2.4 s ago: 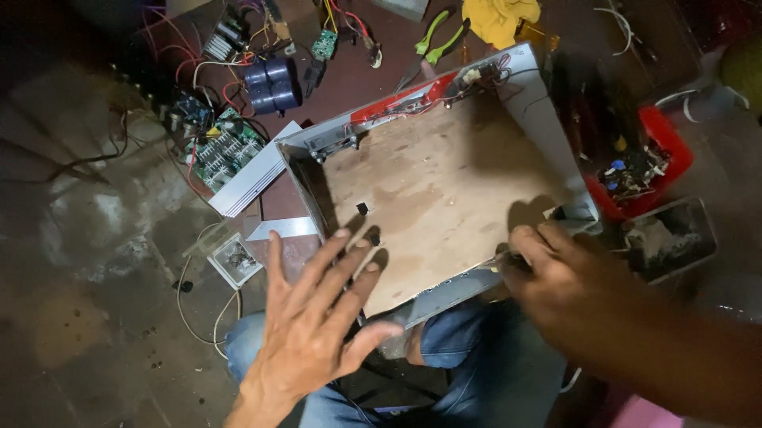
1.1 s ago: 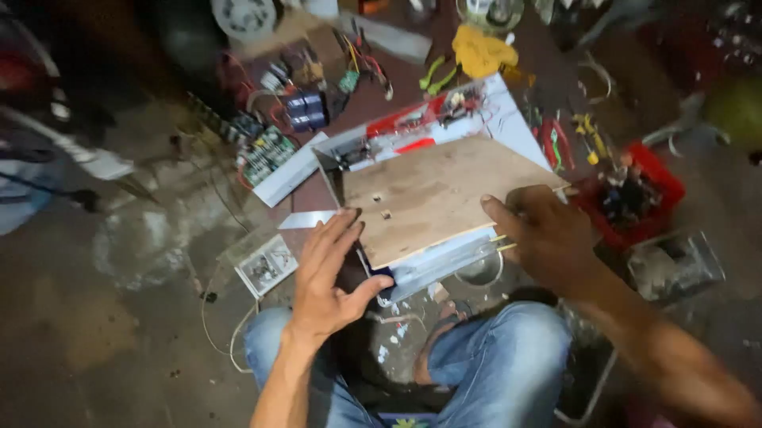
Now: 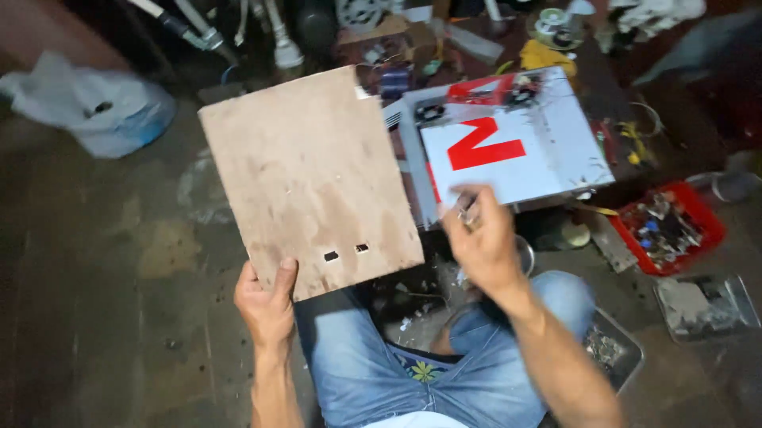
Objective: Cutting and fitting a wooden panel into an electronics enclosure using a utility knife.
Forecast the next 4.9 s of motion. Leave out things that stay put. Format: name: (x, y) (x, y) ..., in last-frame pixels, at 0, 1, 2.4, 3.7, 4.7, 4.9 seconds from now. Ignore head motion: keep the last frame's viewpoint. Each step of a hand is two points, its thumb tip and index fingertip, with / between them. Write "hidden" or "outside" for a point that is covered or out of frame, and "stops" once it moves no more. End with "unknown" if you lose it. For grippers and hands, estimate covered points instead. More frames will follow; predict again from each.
plywood panel with two small holes: (312, 184) (299, 218) (322, 211) stops
yellow utility knife: (468, 214) (399, 265) (406, 242) (392, 211) hidden hidden
left hand: (297, 253)/(286, 264) (373, 181)/(354, 179) (346, 168)/(306, 151) (367, 181)/(311, 135) (372, 179)/(320, 144) (372, 181)/(318, 145)
right hand: (444, 209)/(451, 191) (386, 240)/(384, 247) (393, 249)/(407, 242) (388, 212)/(392, 213) (395, 223)/(400, 204) (395, 221)/(399, 203)

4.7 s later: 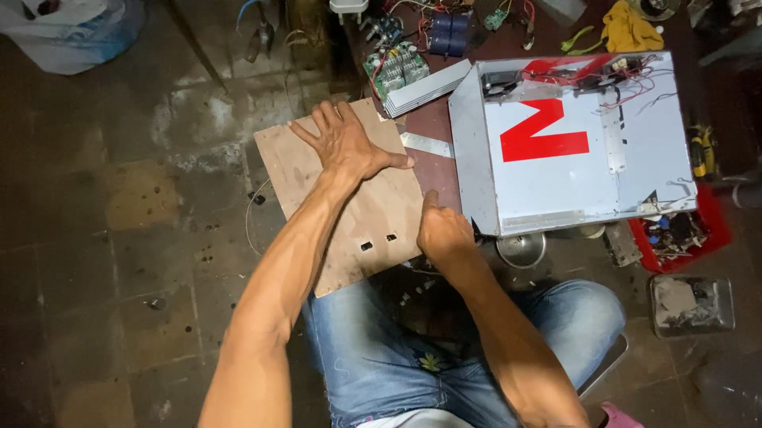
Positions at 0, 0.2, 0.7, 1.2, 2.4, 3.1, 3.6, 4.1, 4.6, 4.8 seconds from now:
left hand: (408, 165)/(349, 112) (410, 168)/(347, 114) (411, 180)/(345, 105) (418, 179)/(346, 105) stops
right hand: (429, 220)/(434, 194) (430, 219)/(433, 194) (427, 216)/(432, 194) (433, 220)/(432, 196) (440, 264)/(446, 229) (449, 253)/(453, 235) (431, 222)/(431, 204) (433, 226)/(435, 200) stops

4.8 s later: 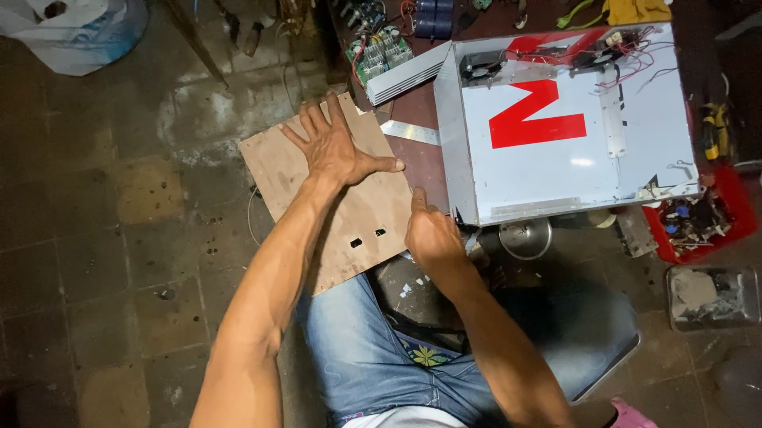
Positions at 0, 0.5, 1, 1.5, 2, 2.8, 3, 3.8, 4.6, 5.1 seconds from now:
plywood panel with two small holes: (333, 194) (333, 194) (335, 202) (334, 194) (335, 195) (339, 196) (339, 204) (350, 191) (340, 198) (339, 198)
right hand: (417, 219)/(421, 190) (420, 223)/(421, 195) (456, 299)/(448, 288) (413, 213)/(418, 195) (413, 213)/(418, 192) (443, 264)/(437, 245) (456, 299)/(452, 286) (438, 287)/(436, 278) (420, 210)/(422, 205) (417, 198)/(419, 206)

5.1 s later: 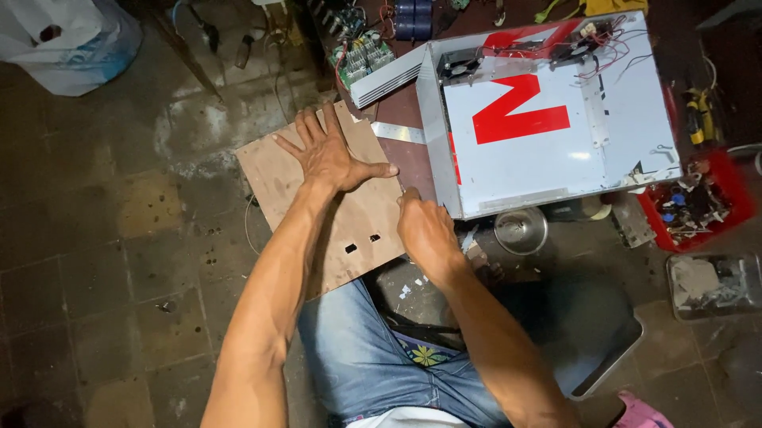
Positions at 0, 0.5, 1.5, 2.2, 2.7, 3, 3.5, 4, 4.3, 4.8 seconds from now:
plywood panel with two small holes: (329, 200) (329, 199) (292, 202) (290, 207) (301, 211) (302, 208) (298, 203) (297, 194) (291, 213) (221, 251)
yellow utility knife: hidden hidden (429, 226) (407, 209) (409, 213) (409, 209) (408, 209) (406, 199) (417, 218) (371, 172)
left hand: (396, 177)/(327, 105) (397, 177)/(329, 106) (359, 171)/(289, 128) (387, 172)/(321, 172) (389, 172)/(331, 174) (394, 170)/(331, 171) (393, 173)/(334, 165) (390, 171)/(329, 158) (383, 180)/(313, 169) (243, 174)/(155, 186)
right hand: (404, 196)/(408, 204) (426, 244)/(430, 247) (424, 236)/(430, 245) (401, 222)/(414, 230) (398, 224)/(411, 230) (400, 220)/(411, 225) (401, 222)/(412, 229) (404, 224)/(412, 229) (409, 228)/(418, 231) (386, 191)/(386, 167)

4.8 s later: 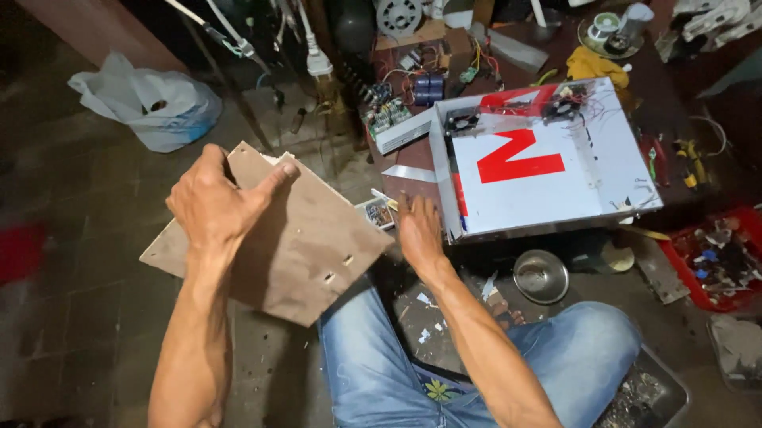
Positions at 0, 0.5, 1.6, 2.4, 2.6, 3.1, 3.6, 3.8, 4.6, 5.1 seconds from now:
plywood panel with two small holes: (269, 234) (335, 264) (550, 205) (547, 182) (538, 170) (534, 172) (531, 165) stops
yellow utility knife: (392, 203) (409, 198) stops
left hand: (292, 178)/(233, 182) (410, 213)/(368, 205) (481, 255)/(472, 214) (494, 239)/(475, 207) (496, 240)/(477, 209) (487, 220)/(480, 197) (477, 211)/(482, 197) (478, 216)/(481, 205) (468, 218)/(482, 217) (462, 239)/(488, 211)
right hand: (403, 218)/(404, 198) (416, 221)/(414, 216) (652, 213)/(645, 213) (622, 177)/(623, 192) (600, 168)/(605, 186) (592, 171)/(596, 187) (592, 168)/(591, 182) (601, 181)/(609, 193) (616, 201)/(615, 169) (623, 181)/(621, 175)

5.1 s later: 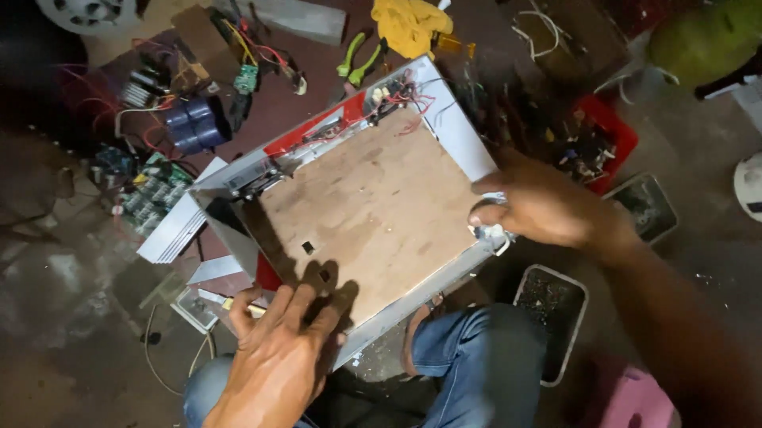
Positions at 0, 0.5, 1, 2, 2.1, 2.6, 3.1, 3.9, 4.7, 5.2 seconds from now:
left hand: (325, 351)/(341, 300) (327, 317)/(346, 269) (368, 351)/(367, 314) (369, 333)/(353, 344) (375, 335)/(352, 343) (377, 333)/(348, 351) (386, 345)/(342, 358) (381, 351)/(339, 367) (392, 344)/(346, 366) (391, 341)/(342, 368)
right hand: (479, 203)/(474, 185) (467, 238)/(458, 168) (438, 265)/(414, 214) (456, 217)/(407, 197) (442, 214)/(403, 198) (463, 224)/(420, 212) (448, 225)/(427, 226) (315, 308)/(319, 294) (323, 292)/(299, 284) (333, 285)/(293, 264)

